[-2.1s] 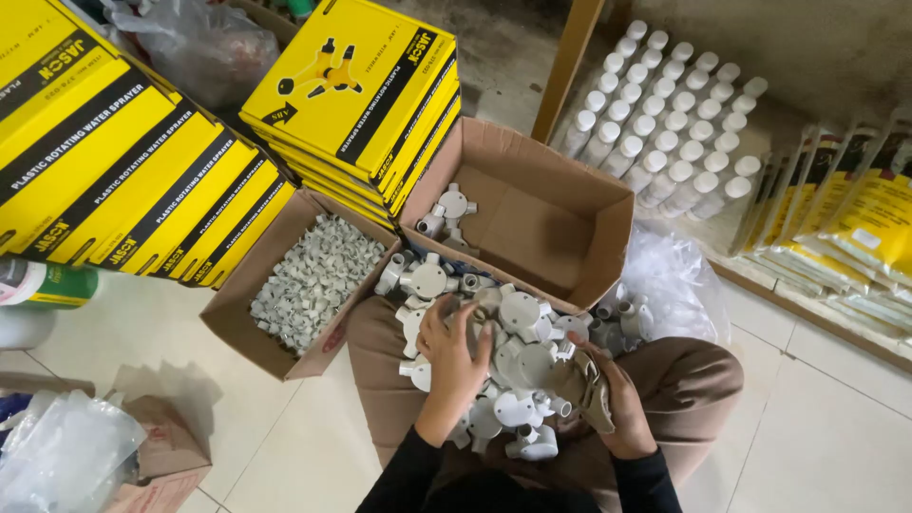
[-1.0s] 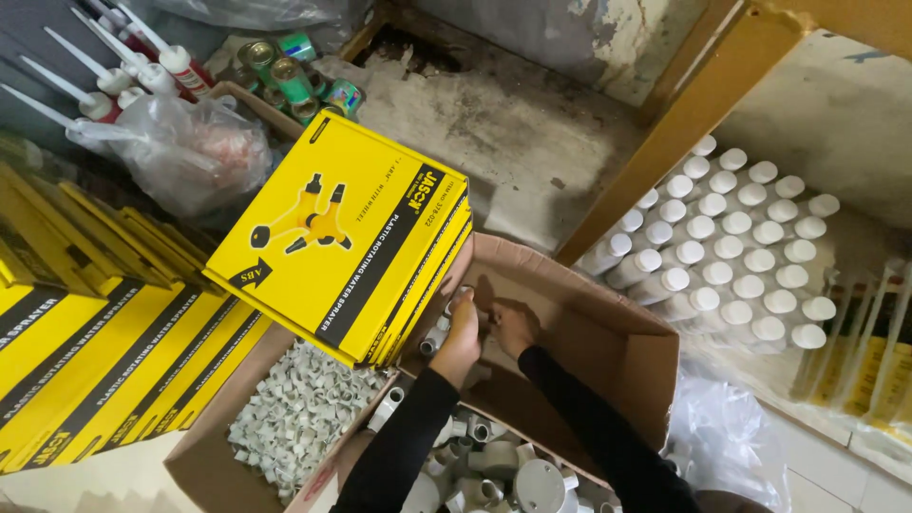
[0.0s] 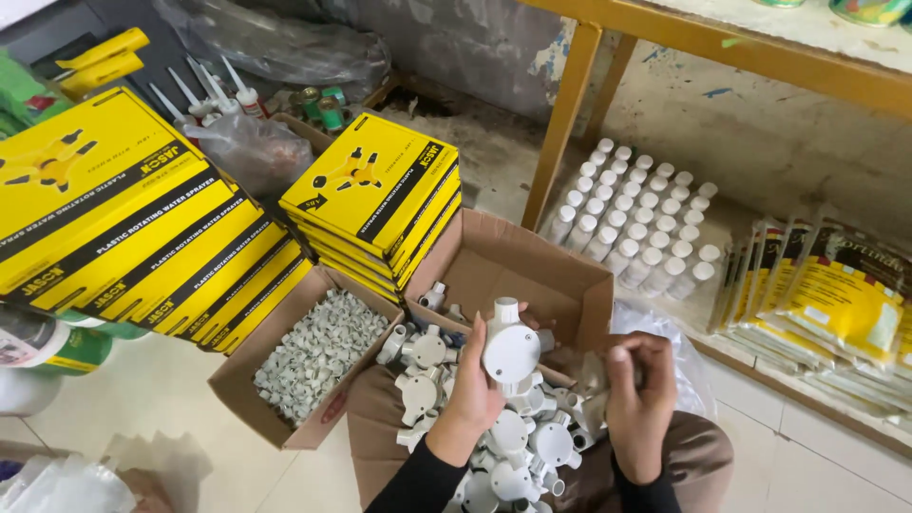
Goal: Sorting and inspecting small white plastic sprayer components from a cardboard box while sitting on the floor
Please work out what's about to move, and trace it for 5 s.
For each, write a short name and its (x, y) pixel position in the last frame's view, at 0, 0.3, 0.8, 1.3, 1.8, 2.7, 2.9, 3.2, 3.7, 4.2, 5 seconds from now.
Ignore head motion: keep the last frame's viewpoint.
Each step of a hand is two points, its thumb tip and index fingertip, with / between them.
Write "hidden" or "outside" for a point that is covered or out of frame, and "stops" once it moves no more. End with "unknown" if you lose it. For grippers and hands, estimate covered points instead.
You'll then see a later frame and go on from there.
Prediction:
beige wiping cloth: (587, 370) (539, 361) (558, 419) (565, 430) (562, 441) (518, 448) (554, 430) (512, 450) (585, 434) (563, 427) (554, 420)
white round plastic junction box: (510, 351) (512, 374) (519, 405) (521, 417) (516, 423) (502, 405) (507, 413) (508, 401) (523, 420) (519, 399) (508, 381)
left hand: (477, 320)/(522, 308) (490, 362)/(515, 330) (492, 381)/(521, 352) (489, 391)/(516, 359) (483, 399)/(512, 363) (463, 384)/(487, 355) (474, 392)/(502, 357) (467, 378)/(499, 348) (494, 418)/(528, 365) (491, 415)/(509, 353) (490, 406)/(501, 376)
right hand: (618, 352)/(622, 349) (535, 401)/(527, 353) (528, 413)/(544, 402) (541, 410)/(548, 411) (535, 422)/(544, 423) (499, 450)/(505, 452) (535, 414)/(539, 415) (489, 452)/(492, 454) (556, 412)/(560, 404) (539, 415)/(548, 412) (524, 409)/(536, 401)

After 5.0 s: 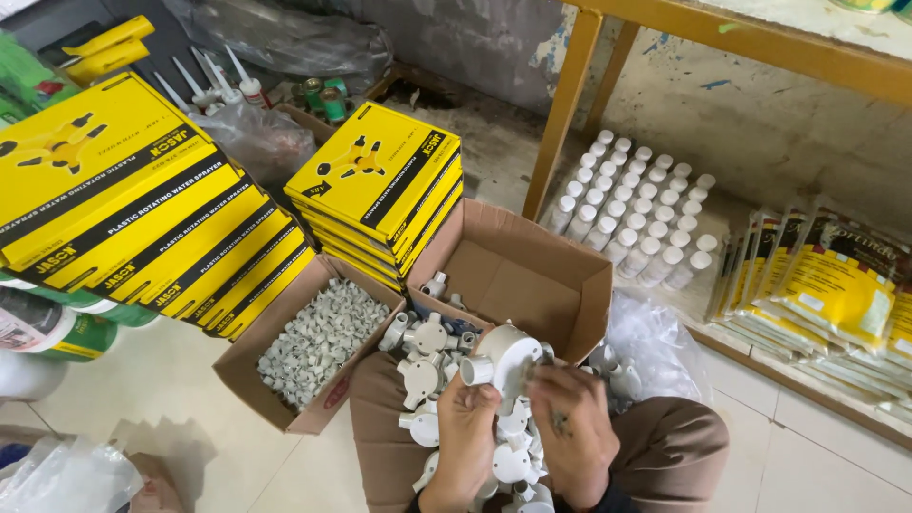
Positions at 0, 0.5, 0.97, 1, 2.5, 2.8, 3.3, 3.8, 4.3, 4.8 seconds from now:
beige wiping cloth: (550, 399) (517, 403) (536, 389) (538, 393) (519, 408) (564, 412) (529, 398) (536, 394) (542, 403) (543, 406)
white round plastic junction box: (506, 363) (498, 359) (506, 396) (507, 402) (479, 362) (471, 368) (481, 376) (487, 366) (492, 375) (502, 393)
left hand: (488, 387)/(499, 361) (477, 383)/(488, 374) (509, 405)/(515, 367) (502, 407)/(518, 370) (470, 369)/(488, 384) (454, 364)/(475, 359) (469, 390)/(466, 361) (464, 375)/(475, 323) (480, 383)/(487, 354) (494, 416)/(497, 368)
right hand: (521, 389)/(533, 380) (504, 417)/(501, 410) (523, 413)/(525, 407) (524, 413)/(527, 406) (503, 404)/(505, 401) (558, 412)/(573, 401) (541, 365)/(540, 359) (514, 395)/(527, 374) (520, 404)/(533, 375) (539, 369)/(536, 356)

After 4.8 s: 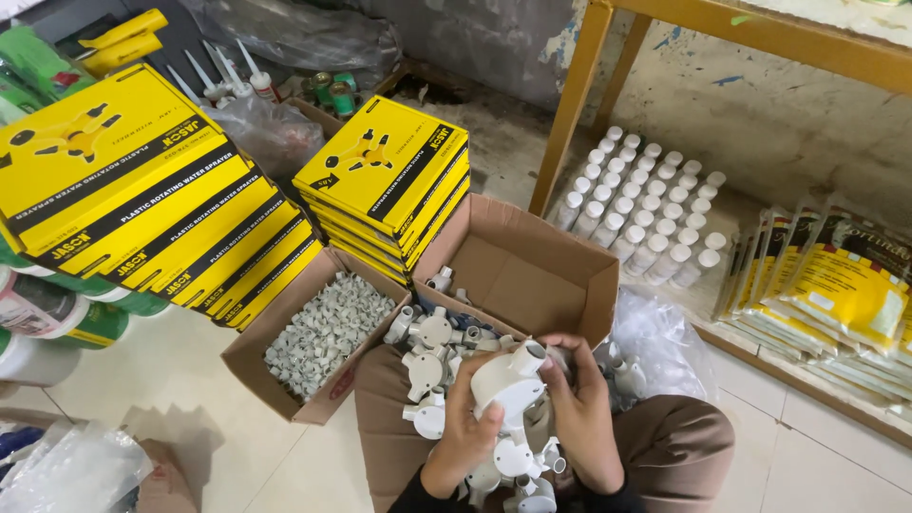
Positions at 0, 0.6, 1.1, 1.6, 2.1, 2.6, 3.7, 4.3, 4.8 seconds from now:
beige wiping cloth: (549, 396) (527, 364) (538, 425) (518, 503) (558, 407) (495, 318) (546, 319) (524, 357) (532, 365)
white round plastic junction box: (507, 383) (504, 385) (471, 360) (487, 440) hidden hidden hidden hidden hidden
white round plastic junction box: (462, 296) (462, 296) (462, 296) (462, 296) (462, 296) hidden (490, 328) (490, 373) (496, 392)
left hand: (499, 405)/(502, 359) (475, 365)/(488, 355) (453, 356)/(449, 336) (483, 443)/(476, 419) (439, 393)/(437, 367) (459, 274)/(463, 254) (448, 307)/(480, 284) (453, 378)/(472, 329) (456, 398)/(478, 352)
right hand: (545, 360)/(542, 347) (550, 363)/(523, 340) (549, 382)/(522, 362) (519, 474)/(512, 457) (547, 382)/(536, 394) (473, 301)/(474, 294) (562, 282)/(563, 281) (510, 389)/(504, 372) (521, 395)/(513, 383)

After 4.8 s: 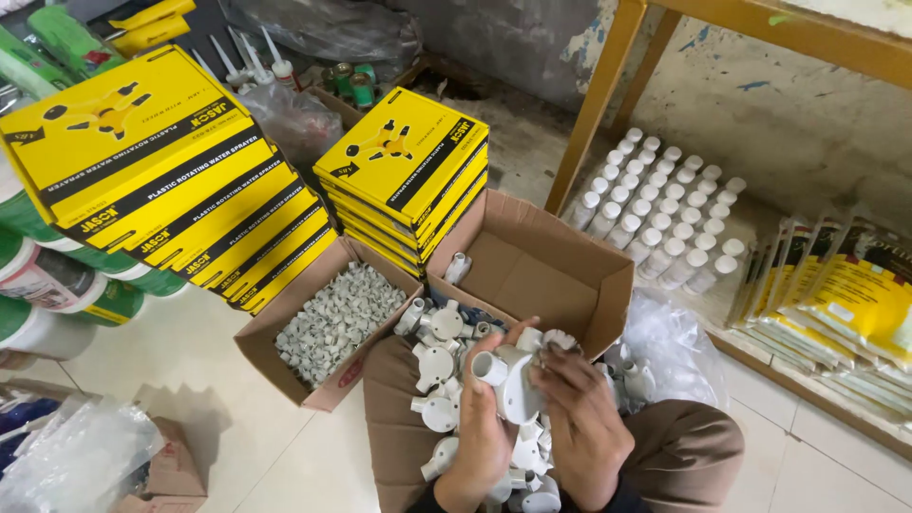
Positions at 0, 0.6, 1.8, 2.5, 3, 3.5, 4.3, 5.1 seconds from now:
beige wiping cloth: (556, 356) (554, 345) (575, 365) (556, 358) (552, 360) (553, 365) (509, 412) (546, 404)
white round plastic junction box: (516, 382) (516, 379) (517, 364) (518, 354) (514, 368) (516, 351) (509, 356) (518, 393)
left hand: (479, 384)/(500, 340) (484, 378)/(514, 337) (520, 380)/(510, 341) (496, 375)/(514, 342) (482, 387)/(510, 357) (484, 370)/(503, 325) (453, 357)/(485, 304) (507, 397)/(525, 376)
right hand: (542, 385)/(535, 373) (526, 386)/(526, 370) (568, 384)/(561, 382) (537, 364)/(543, 353) (531, 374)/(531, 364) (540, 377)/(533, 373) (506, 430)/(497, 423) (558, 407)/(554, 388)

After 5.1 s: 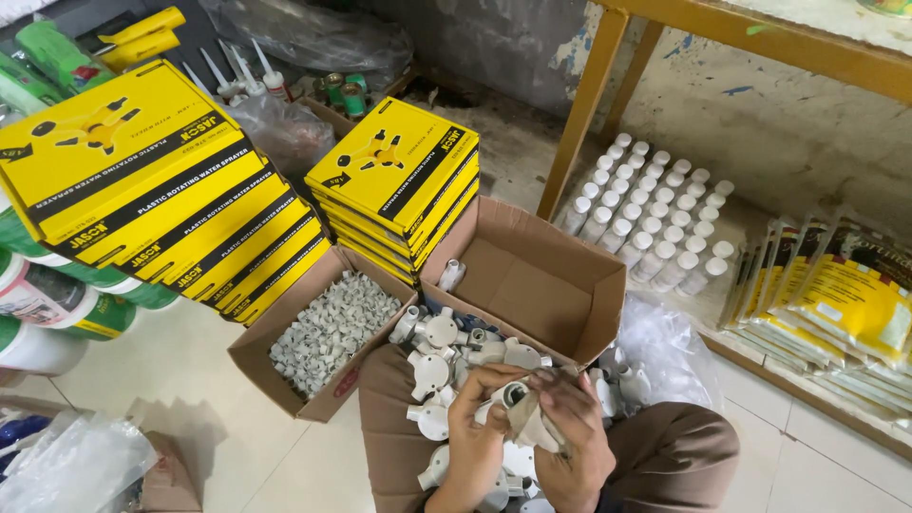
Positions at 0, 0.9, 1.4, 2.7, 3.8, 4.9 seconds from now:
beige wiping cloth: (539, 416) (523, 415) (573, 422) (557, 400) (534, 451) (483, 285)
white round plastic junction box: (510, 406) (515, 396) (516, 402) (487, 376) (478, 404) hidden
left hand: (498, 411)/(516, 389) (524, 398)/(518, 374) (534, 407)/(506, 387) (482, 378)/(474, 341) (488, 406)/(485, 381) (428, 257)/(435, 264)
right hand: (551, 419)/(545, 400) (539, 428)/(513, 408) (542, 404)/(590, 403) (541, 398)/(545, 363) (519, 429)/(526, 420) (467, 278)/(470, 271)

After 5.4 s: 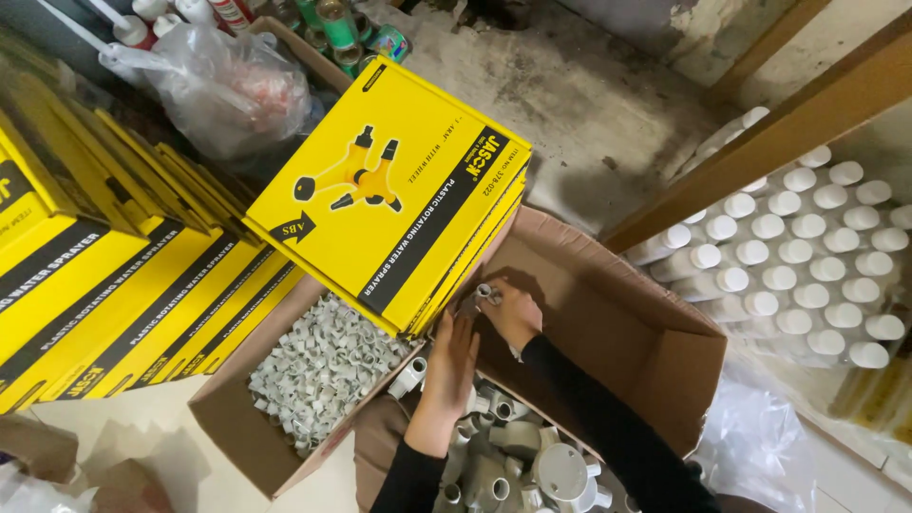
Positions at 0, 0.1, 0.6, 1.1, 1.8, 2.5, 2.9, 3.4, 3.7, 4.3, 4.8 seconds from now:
beige wiping cloth: (507, 328) (517, 330) (595, 442) outside outside outside outside outside outside outside outside
white round plastic junction box: (484, 296) (491, 301) (529, 436) outside outside outside outside outside outside outside outside
left hand: (441, 309)/(448, 302) (442, 313)/(449, 302) (485, 417)/(524, 385) outside outside outside outside outside outside outside outside
right hand: (480, 302)/(484, 290) (489, 304)/(493, 292) (556, 436)/(554, 415) outside outside outside outside outside outside outside outside

